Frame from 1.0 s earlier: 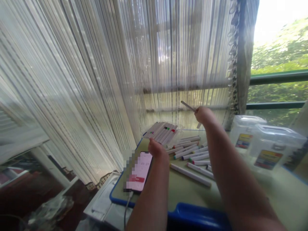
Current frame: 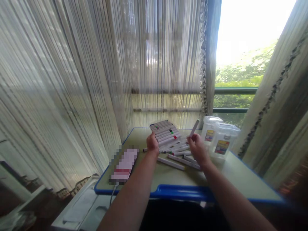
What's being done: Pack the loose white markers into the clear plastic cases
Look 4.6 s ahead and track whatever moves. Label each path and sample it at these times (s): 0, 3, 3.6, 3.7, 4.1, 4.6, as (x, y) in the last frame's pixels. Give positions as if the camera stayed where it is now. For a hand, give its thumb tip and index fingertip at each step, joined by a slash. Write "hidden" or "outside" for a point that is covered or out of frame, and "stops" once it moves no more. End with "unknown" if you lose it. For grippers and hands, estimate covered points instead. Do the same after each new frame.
flat clear plastic marker case: hidden (180, 135) (186, 129) stops
white marker: (194, 130) (184, 145) hidden hidden hidden hidden
right hand: (189, 135)/(190, 136) (191, 143)/(190, 139) stops

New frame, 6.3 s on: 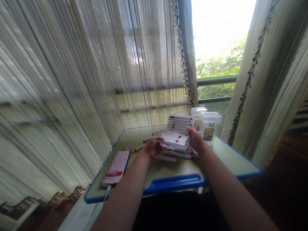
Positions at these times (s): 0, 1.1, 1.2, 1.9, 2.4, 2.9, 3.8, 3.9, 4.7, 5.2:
flat clear plastic marker case: (177, 133) (169, 137) (169, 137) (173, 134) (171, 133) (167, 130) (167, 130) stops
left hand: (163, 139)/(167, 138) (154, 131)/(165, 139) (154, 131)/(166, 138) (164, 136)/(168, 134) (163, 134)/(167, 133) (160, 132)/(163, 130) (159, 133)/(163, 131) (159, 133)/(163, 131) (157, 133)/(162, 131) (160, 132)/(163, 132)
right hand: (185, 128)/(183, 124) (182, 139)/(177, 132) (183, 139)/(176, 134) (182, 130)/(181, 125) (177, 134)/(175, 133) (176, 139)/(174, 133) (174, 139)/(176, 124) (174, 139)/(175, 125) (174, 139)/(174, 127) (176, 132)/(176, 127)

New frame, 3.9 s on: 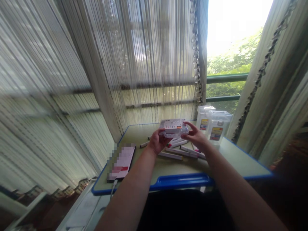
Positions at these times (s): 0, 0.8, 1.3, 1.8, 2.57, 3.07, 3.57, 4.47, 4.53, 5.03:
flat clear plastic marker case: (173, 128) (172, 130) (171, 129) (177, 128) (181, 131) (181, 131) (180, 134) (181, 131) (180, 129) (181, 133)
left hand: (165, 130)/(169, 128) (163, 130)/(168, 128) (166, 129)/(169, 129) (176, 135)/(165, 121) (176, 136)/(172, 126) (176, 136)/(172, 127) (176, 140)/(171, 133) (177, 136)/(170, 131) (176, 133)/(170, 131) (174, 130)/(174, 131)
right hand: (181, 136)/(182, 122) (181, 136)/(180, 124) (183, 129)/(182, 125) (188, 128)/(187, 124) (190, 128)/(189, 123) (191, 127)/(188, 124) (189, 128)/(186, 127) (195, 125)/(190, 124) (195, 126)/(192, 126) (192, 125)/(191, 128)

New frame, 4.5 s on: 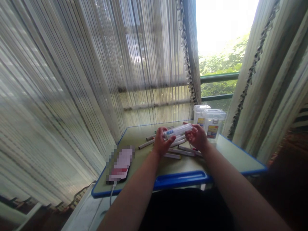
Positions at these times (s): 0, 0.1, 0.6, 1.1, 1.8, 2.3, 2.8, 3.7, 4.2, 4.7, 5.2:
flat clear plastic marker case: (178, 131) (177, 129) (178, 133) (177, 134) (178, 129) (179, 129) (181, 132) (175, 135) (176, 136) (175, 137) (177, 134)
left hand: (174, 135)/(167, 132) (173, 133)/(167, 131) (171, 130)/(171, 131) (171, 130)/(170, 131) (177, 137)/(176, 128) (177, 138)/(176, 129) (179, 141)/(179, 132) (164, 133)/(162, 132) (168, 137)/(165, 133) (168, 135)/(165, 132) (170, 137)/(165, 130)
right hand: (191, 125)/(186, 124) (191, 125)/(188, 125) (188, 124)/(187, 127) (187, 125)/(184, 127) (178, 132)/(180, 135) (177, 133)/(180, 140) (178, 134)/(186, 144) (189, 125)/(183, 129) (187, 128)/(186, 130) (185, 129)/(183, 132) (187, 127)/(186, 128)

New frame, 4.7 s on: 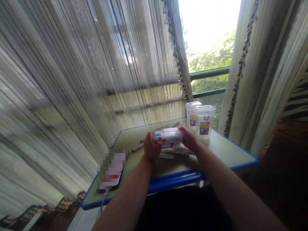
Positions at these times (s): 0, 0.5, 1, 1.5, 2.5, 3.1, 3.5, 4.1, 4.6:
flat clear plastic marker case: (168, 137) (170, 134) (163, 135) (165, 133) stops
left hand: (160, 137)/(157, 133) (162, 138)/(157, 132) (151, 131)/(146, 125) (150, 129)/(151, 127) (152, 132)/(156, 131) stops
right hand: (178, 128)/(176, 131) (179, 127)/(179, 127) (172, 130)/(169, 129) (175, 126)/(173, 129) (176, 125)/(174, 125) stops

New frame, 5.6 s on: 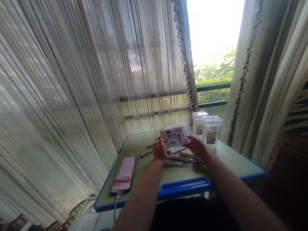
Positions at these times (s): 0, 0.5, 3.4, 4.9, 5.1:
flat clear plastic marker case: (175, 139) (177, 139) (135, 137) stops
tall clear plastic case with yellow label: (212, 133) (212, 133) (212, 133) (181, 136) (180, 136)
left hand: (160, 138)/(165, 140) (163, 140)/(168, 141) (123, 134)/(121, 134) (181, 140)/(172, 128) (179, 138)/(169, 129)
right hand: (185, 136)/(183, 135) (186, 136)/(184, 135) (181, 159)/(181, 153) (185, 142)/(186, 130) (187, 142)/(186, 130)

